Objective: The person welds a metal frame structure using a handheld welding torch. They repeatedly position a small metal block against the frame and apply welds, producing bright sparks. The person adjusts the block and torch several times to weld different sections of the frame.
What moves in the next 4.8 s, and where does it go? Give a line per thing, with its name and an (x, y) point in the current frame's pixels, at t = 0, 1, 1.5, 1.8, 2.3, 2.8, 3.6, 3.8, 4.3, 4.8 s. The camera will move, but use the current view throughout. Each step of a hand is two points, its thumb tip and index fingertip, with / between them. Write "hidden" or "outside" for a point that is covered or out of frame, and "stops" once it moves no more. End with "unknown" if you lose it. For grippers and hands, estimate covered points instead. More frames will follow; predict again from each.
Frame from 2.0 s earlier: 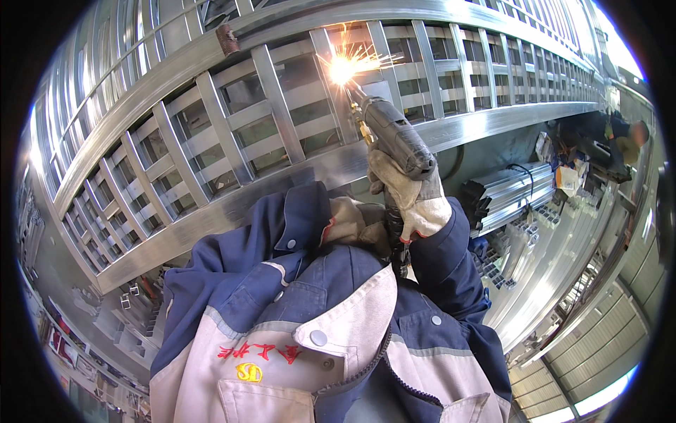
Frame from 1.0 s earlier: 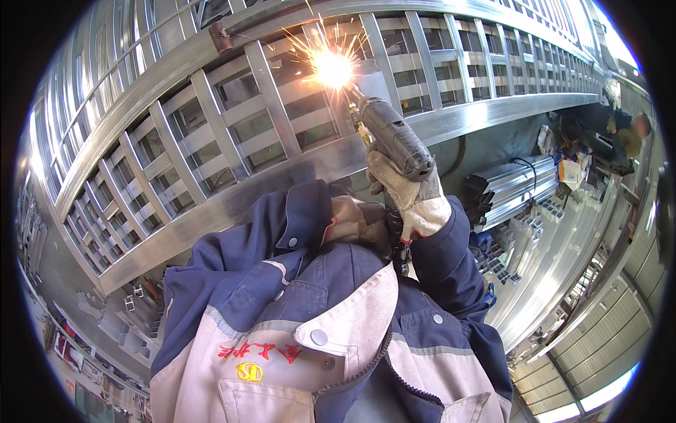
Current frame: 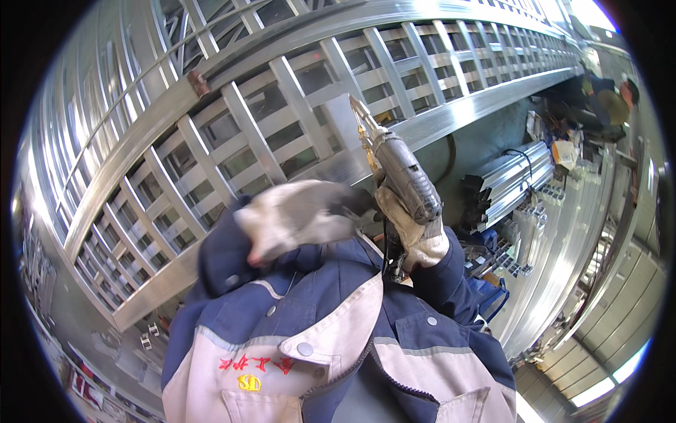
handheld welding torch: (402, 171) (365, 161) (366, 159) (367, 159) (369, 162) (377, 176) (422, 197) (429, 196) (460, 185) (469, 181)
small rectangular metal block: (342, 119) (342, 119) (342, 119) (342, 119) (342, 119) (342, 119) (342, 119) (345, 131) (318, 122) (291, 129)
left hand: (332, 252)/(366, 198) (251, 267)/(247, 137) (236, 235)/(234, 107) (237, 219)/(240, 96) (260, 174)/(274, 67) (233, 184)/(241, 75) (333, 100)/(330, 72) (345, 113)/(333, 93) (313, 104)/(296, 104) (279, 101)/(267, 101)
right hand: (377, 200)/(381, 175) (348, 187)/(348, 161) (349, 187)/(349, 162) (350, 181)/(349, 166) (353, 189)/(350, 163) (368, 196)/(365, 168) (400, 212)/(401, 197) (412, 207)/(415, 189) (450, 202)/(452, 173) (462, 195)/(464, 169)

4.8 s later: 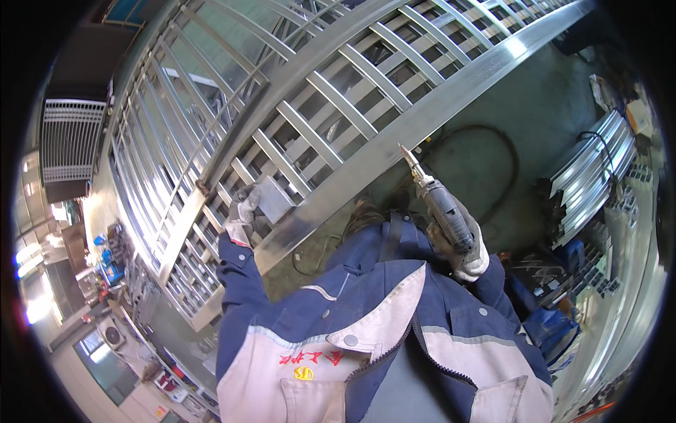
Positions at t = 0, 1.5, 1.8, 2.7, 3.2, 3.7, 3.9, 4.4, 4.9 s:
handheld welding torch: (445, 211) (436, 192) (444, 172) (445, 144) (404, 132) (385, 130) stops
small rectangular metal block: (272, 199) (334, 142) (336, 141) (323, 133) stops
left hand: (255, 183)/(257, 180) (335, 121)/(336, 122) (333, 123)/(330, 124) (314, 136)/(324, 122) (325, 129)/(333, 120) stops
right hand: (432, 231)/(437, 197) (418, 206)/(427, 180) (430, 188)/(435, 161) (431, 164)/(429, 148) (390, 160)/(392, 141) (371, 155)/(376, 142) (371, 156)/(377, 142) (370, 154)/(376, 139) (374, 157)/(378, 138)

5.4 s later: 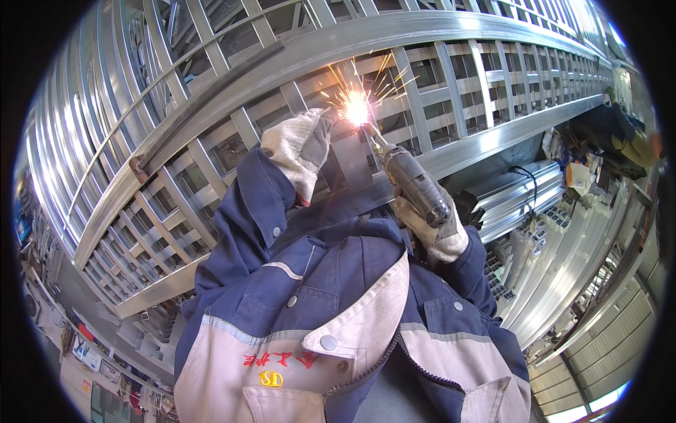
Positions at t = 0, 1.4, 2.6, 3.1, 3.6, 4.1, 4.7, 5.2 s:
handheld welding torch: (415, 183) (432, 192) (378, 187) (373, 184) (370, 186) (369, 187) (371, 192) (371, 196)
left hand: (327, 127)/(327, 119) (313, 125)/(322, 103) (368, 261)/(374, 261) (368, 264)/(374, 265) (356, 262)/(362, 265) (355, 263)/(361, 265) (358, 268)/(364, 271) (362, 266)/(376, 266)
right hand: (394, 208)/(396, 183) (413, 214)/(413, 187) (356, 212)/(357, 193) (349, 209)/(356, 186) (346, 211)/(352, 186) (345, 214)/(352, 190) (346, 213)/(353, 192) (348, 216)/(354, 199)

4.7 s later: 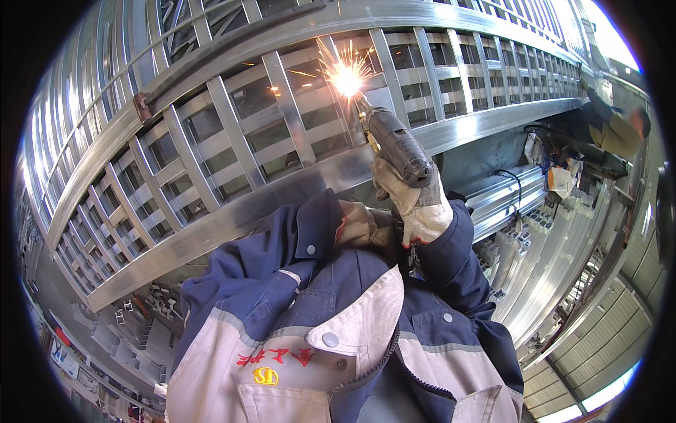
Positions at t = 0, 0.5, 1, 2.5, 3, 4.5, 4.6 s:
handheld welding torch: (397, 145) (397, 150) (398, 154) (482, 193) (487, 178) (512, 155) (512, 155)
small rectangular metal block: (379, 100) (379, 100) (379, 100) (367, 122) (320, 123) (444, 103) (444, 103)
left hand: (374, 237)/(380, 241) (376, 237)/(390, 239) (373, 238)/(388, 235) (364, 93)/(344, 92) (293, 88)/(281, 90) (441, 81)/(427, 82) (443, 82)/(426, 82)
right hand: (373, 165)/(377, 147) (373, 168)/(377, 154) (374, 172)/(378, 158) (468, 200)/(475, 185) (473, 186)/(475, 172) (506, 163)/(505, 145) (506, 163)/(505, 144)

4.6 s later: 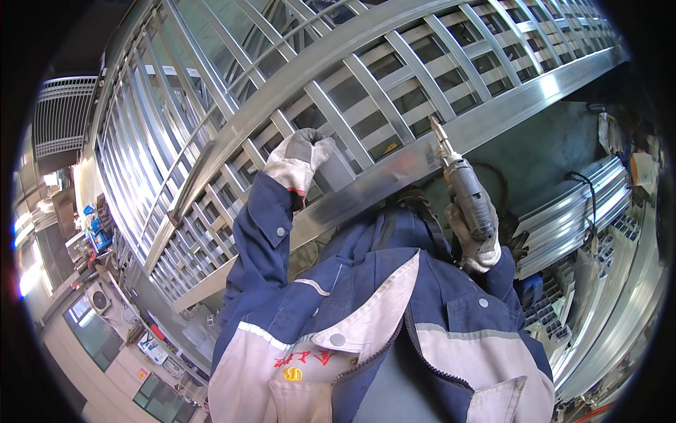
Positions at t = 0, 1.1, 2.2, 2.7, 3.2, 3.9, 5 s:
handheld welding torch: (467, 196) (415, 185) (384, 171) (389, 172) (384, 171) (390, 177) (393, 190)
left hand: (333, 144)/(326, 147) (319, 141)/(330, 126) (319, 146)/(327, 131) (314, 141)/(325, 129) (320, 146)/(329, 134) (320, 138)/(329, 133) (321, 144)/(328, 127)
right hand: (450, 212)/(457, 181) (393, 210)/(398, 188) (366, 195)/(373, 172) (370, 196)/(378, 165) (365, 198)/(374, 167) (372, 203)/(380, 169) (374, 214)/(382, 185)

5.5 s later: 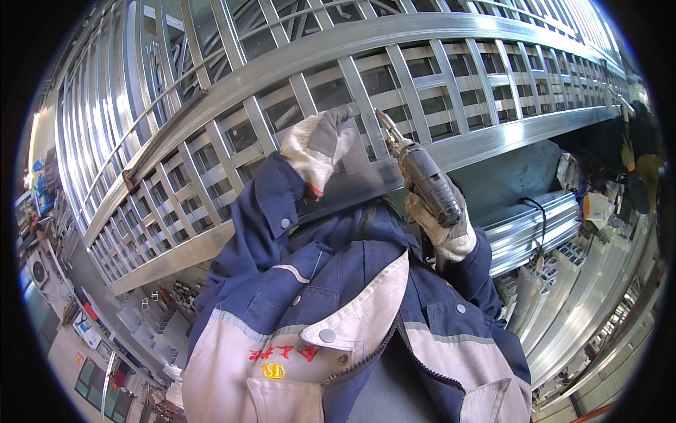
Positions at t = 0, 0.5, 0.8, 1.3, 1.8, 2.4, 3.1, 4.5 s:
handheld welding torch: (427, 182) (435, 201) (424, 209) (419, 197) (368, 183) (365, 181) (367, 184) (379, 204)
small rectangular metal block: (352, 154) (342, 147) (338, 149) (330, 166) (281, 181) (284, 181) (280, 179) (275, 177)
left hand: (350, 133)/(350, 119) (342, 126)/(330, 132) (327, 135)/(326, 129) (318, 154)/(323, 146) (256, 184)/(263, 172) (258, 181)/(265, 169) (267, 172)/(273, 155) (249, 190)/(253, 158)
right hand: (409, 202)/(410, 182) (414, 220)/(420, 186) (402, 225)/(412, 189) (393, 208)/(402, 187) (346, 205)/(356, 174) (341, 199)/(352, 174) (344, 205)/(357, 173) (361, 223)/(373, 187)

